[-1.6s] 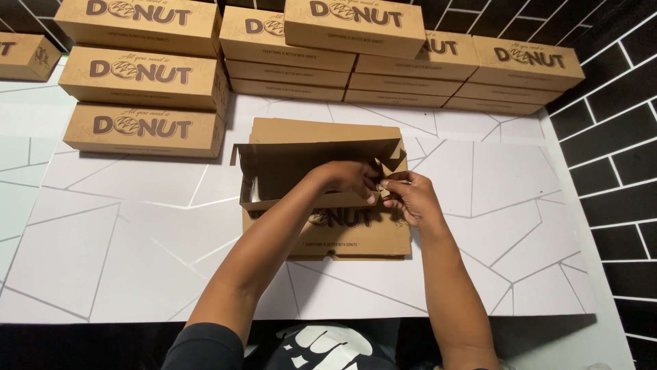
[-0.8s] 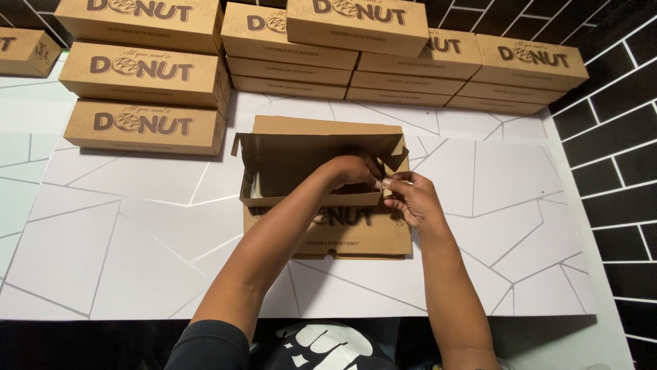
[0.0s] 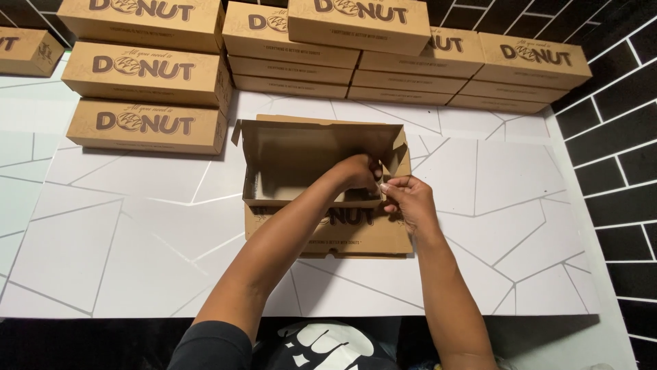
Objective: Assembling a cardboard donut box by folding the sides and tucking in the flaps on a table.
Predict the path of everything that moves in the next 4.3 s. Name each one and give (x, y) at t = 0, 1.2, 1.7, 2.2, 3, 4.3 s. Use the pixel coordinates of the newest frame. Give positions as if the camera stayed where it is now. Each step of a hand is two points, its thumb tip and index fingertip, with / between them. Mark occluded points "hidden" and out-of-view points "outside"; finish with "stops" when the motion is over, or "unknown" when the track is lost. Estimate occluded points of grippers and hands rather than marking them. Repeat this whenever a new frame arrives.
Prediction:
brown cardboard donut box: (320, 168) (326, 189) (332, 189) stops
left hand: (377, 194)/(378, 178) (273, 205)/(269, 201) (259, 188)/(242, 174) (262, 179)/(264, 194) (259, 185)/(262, 194) (255, 184)/(266, 168)
right hand: (381, 187)/(389, 185) (395, 205)/(398, 197) (392, 199)/(398, 181) (397, 180)/(401, 181) (387, 197)/(392, 186) (393, 184)/(392, 182)

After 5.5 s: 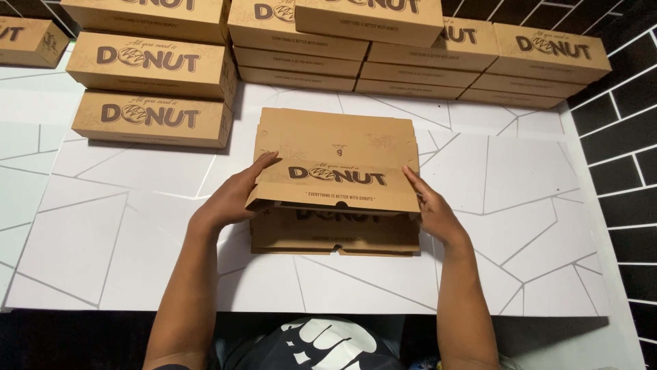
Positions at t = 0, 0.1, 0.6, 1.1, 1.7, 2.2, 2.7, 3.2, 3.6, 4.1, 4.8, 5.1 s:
left hand: (263, 211)/(277, 152) (263, 220)/(275, 156) (287, 223)/(283, 172) (293, 228)/(288, 172) (314, 208)/(315, 181) (306, 206)/(313, 191) (294, 208)/(304, 192) (290, 212)/(297, 185) (283, 209)/(295, 170) (290, 164)/(270, 139) (339, 182)/(329, 169) (346, 179)/(338, 158)
right hand: (415, 217)/(403, 166) (421, 219)/(405, 170) (393, 236)/(396, 184) (395, 234)/(388, 191) (351, 209)/(354, 196) (374, 208)/(373, 203) (380, 210)/(385, 194) (388, 213)/(391, 198) (390, 217)/(396, 188) (392, 207)/(400, 168) (391, 199)/(399, 164) (396, 195)/(393, 175)

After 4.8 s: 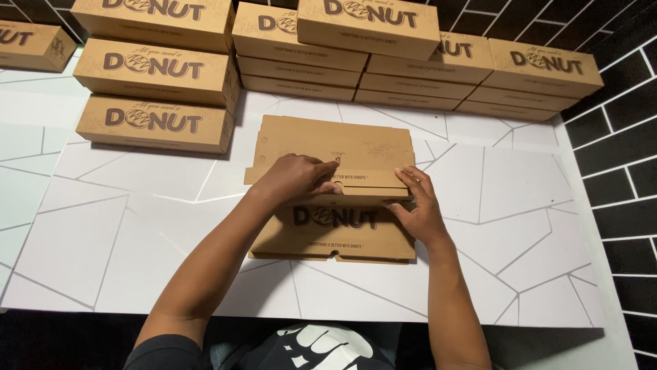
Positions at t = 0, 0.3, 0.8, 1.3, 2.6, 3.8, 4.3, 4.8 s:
left hand: (337, 188)/(328, 175) (344, 185)/(337, 165) (332, 161)/(338, 150) (333, 141)/(334, 139) (408, 166)/(439, 145) (423, 179)/(427, 176) (423, 178)/(425, 169) (417, 171)/(408, 171)
right hand: (388, 207)/(396, 173) (394, 203)/(390, 183) (386, 220)/(391, 204) (384, 226)/(386, 222) (427, 175)/(421, 174) (425, 174)/(422, 174) (425, 175)/(421, 180) (418, 174)/(419, 172)

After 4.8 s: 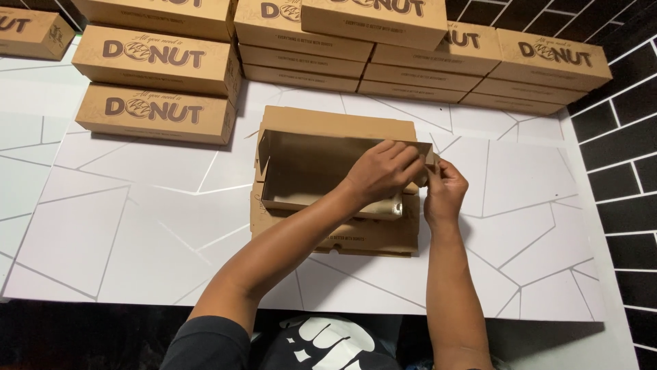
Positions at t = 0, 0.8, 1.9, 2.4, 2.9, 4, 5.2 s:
brown cardboard donut box: (338, 175) (338, 166) (335, 166) (338, 168) (346, 175) (352, 174) (352, 176)
left hand: (423, 164)/(413, 163) (419, 158)/(421, 152) (404, 160)/(401, 170) (405, 164)/(400, 178) (401, 174)/(401, 169) (307, 156)/(312, 169) (276, 160)/(279, 143)
right hand: (423, 167)/(424, 165) (427, 156)/(426, 156) (414, 169)/(420, 162) (419, 167)/(429, 153) (436, 171)/(429, 149) (437, 168)/(431, 151) (363, 187)/(361, 184)

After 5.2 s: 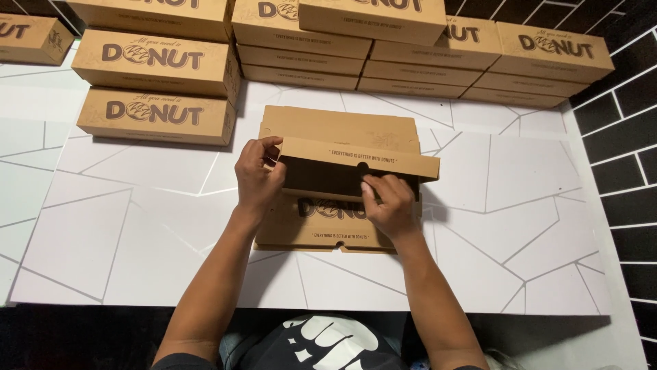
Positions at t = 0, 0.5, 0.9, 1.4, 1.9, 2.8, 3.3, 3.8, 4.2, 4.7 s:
brown cardboard donut box: (353, 174) (361, 174) (366, 168) (367, 168) (367, 169) (367, 172) (367, 171) (366, 170) (358, 166) (352, 165)
left hand: (277, 159)/(279, 142) (288, 157)/(285, 145) (289, 158)/(294, 141) (287, 156)/(294, 139) (287, 151)/(286, 128) (287, 155)/(290, 140) (285, 156)/(285, 133) (291, 165)/(291, 137) (283, 155)/(279, 132) (272, 151)/(285, 122)
right hand: (365, 184)/(362, 181) (304, 161)/(316, 179) (296, 145)/(305, 148) (293, 153)/(304, 158) (295, 160)/(300, 164) (297, 163)/(296, 165) (308, 165)/(304, 170) (308, 162)/(306, 170) (324, 154)/(319, 162) (329, 157)/(329, 166)

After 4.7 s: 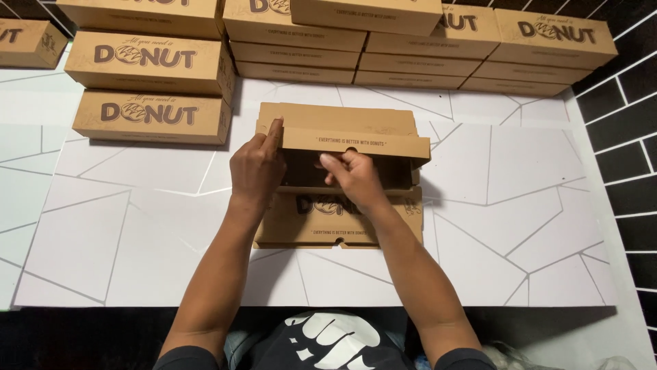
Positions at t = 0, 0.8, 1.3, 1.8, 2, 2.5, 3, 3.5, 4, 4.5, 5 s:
left hand: (268, 148)/(279, 118) (265, 138)/(278, 117) (267, 145)/(280, 125) (268, 149)/(280, 127) (268, 147)/(279, 127) (270, 152)/(281, 129) (271, 153)/(282, 132) (272, 185)/(287, 152) (285, 195)/(295, 155) (270, 188)/(294, 160) (284, 192)/(288, 168)
right hand: (325, 153)/(325, 162) (429, 156)/(415, 119) (434, 161)/(418, 126) (434, 159)/(416, 126) (432, 159)/(414, 125) (432, 165)/(413, 128) (428, 171)/(411, 133) (412, 188)/(405, 153) (401, 196)/(403, 167) (399, 196)/(402, 168) (395, 199)/(398, 173)

